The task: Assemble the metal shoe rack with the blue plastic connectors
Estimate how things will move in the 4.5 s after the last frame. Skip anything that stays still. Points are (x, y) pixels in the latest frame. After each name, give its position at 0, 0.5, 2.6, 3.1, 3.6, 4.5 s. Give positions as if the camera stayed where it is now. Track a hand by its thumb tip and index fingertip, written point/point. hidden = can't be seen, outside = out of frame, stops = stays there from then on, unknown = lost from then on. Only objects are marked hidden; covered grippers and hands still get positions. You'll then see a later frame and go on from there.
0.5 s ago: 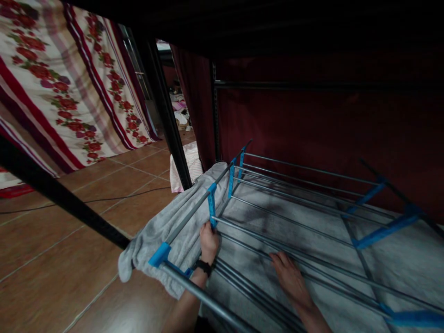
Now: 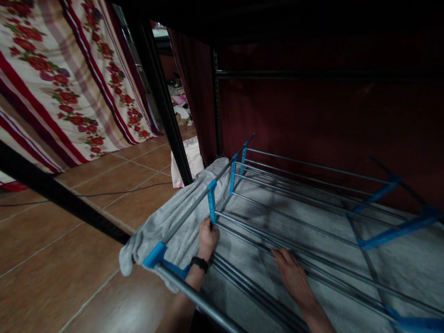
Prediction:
metal shelf rod: (284, 255) (283, 255) (271, 249) stops
metal rod: hidden hidden (302, 227) (288, 210) (299, 205) (299, 205)
left hand: (214, 227)/(216, 220) (215, 227)/(217, 223) (254, 248)/(268, 247) (270, 253)/(277, 251) (288, 262)/(291, 259) (296, 262)/(302, 261)
right hand: (281, 262)/(269, 252) (280, 262)/(269, 253) (347, 260)/(341, 260) (325, 242)/(319, 239) (394, 312)/(379, 292) unknown

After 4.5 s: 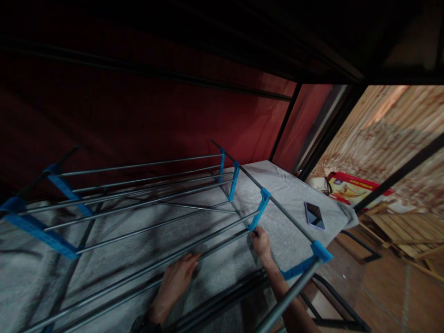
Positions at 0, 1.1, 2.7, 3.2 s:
metal shelf rod: (173, 271) (173, 270) (173, 284) (173, 284)
bunch of metal rods: (208, 308) (208, 308) hidden (171, 293)

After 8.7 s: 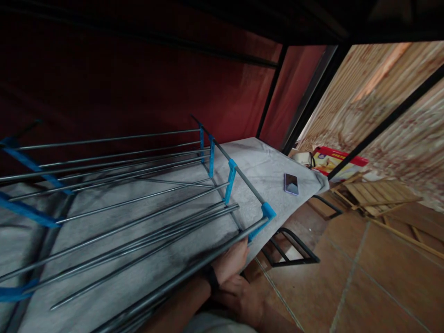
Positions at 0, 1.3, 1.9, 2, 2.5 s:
left hand: (251, 248)/(252, 238) (245, 246)/(249, 244) (241, 245)/(245, 251) stops
right hand: (218, 302)/(210, 298) (247, 244)/(244, 240) (248, 248)/(242, 237) (248, 250)/(242, 239) (247, 246)/(240, 239)

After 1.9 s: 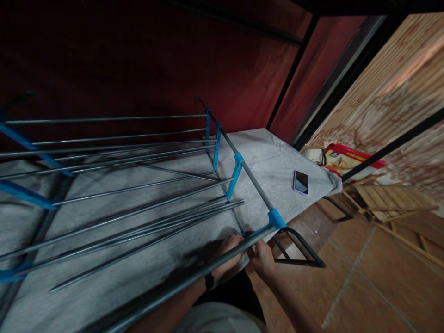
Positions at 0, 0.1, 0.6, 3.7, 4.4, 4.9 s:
metal shoe rack with blue connectors: (156, 194) (155, 195) (154, 194) (133, 208) (132, 199) (128, 199)
thick metal rod: (177, 290) (177, 290) (177, 290) (177, 290) (157, 295) (141, 299)
right hand: (251, 248)/(246, 236) (251, 250)/(245, 238) (250, 246)/(244, 237) (255, 244)/(258, 234) (269, 238)/(273, 214) (277, 213)/(261, 213)

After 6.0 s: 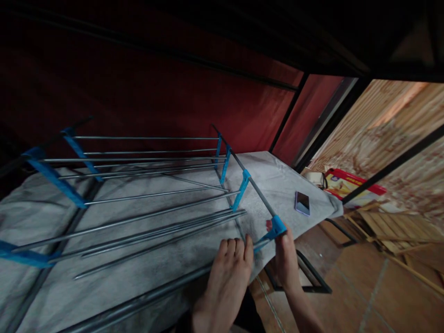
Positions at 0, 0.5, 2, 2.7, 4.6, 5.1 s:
metal shoe rack with blue connectors: (166, 203) (118, 236) (123, 228) (142, 217) (162, 205) (170, 202)
thick metal rod: (170, 285) (149, 298) (156, 308) (168, 288) (154, 299) (160, 296)
right hand: (288, 238)/(281, 225) outside outside outside (183, 326)/(172, 321) (258, 259)/(257, 243)

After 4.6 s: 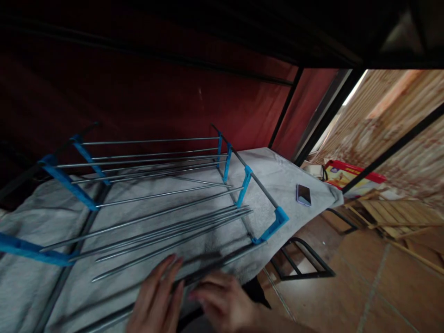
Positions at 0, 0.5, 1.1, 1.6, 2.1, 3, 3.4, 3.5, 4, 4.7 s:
metal rod: (170, 246) (170, 246) (170, 246) (170, 246) (170, 246) (167, 250) (111, 257) (111, 240) (162, 244) (170, 232)
left hand: (190, 287)/(194, 260) (256, 250)/(263, 238) (255, 245)/(263, 237) (255, 246)/(261, 237) (213, 228)/(216, 225) (166, 256)/(190, 237) (168, 227)/(177, 219) (165, 219)/(173, 213) (168, 247)/(179, 240) (138, 247)/(154, 239)
right hand: (199, 307)/(189, 304) (263, 247)/(261, 233) (262, 242)/(259, 241) (263, 243)/(259, 243) (285, 239)/(283, 237) (231, 233)/(220, 231) (202, 215)/(189, 207) (195, 209)/(182, 205) (183, 239)/(176, 236) (189, 228)/(185, 224)

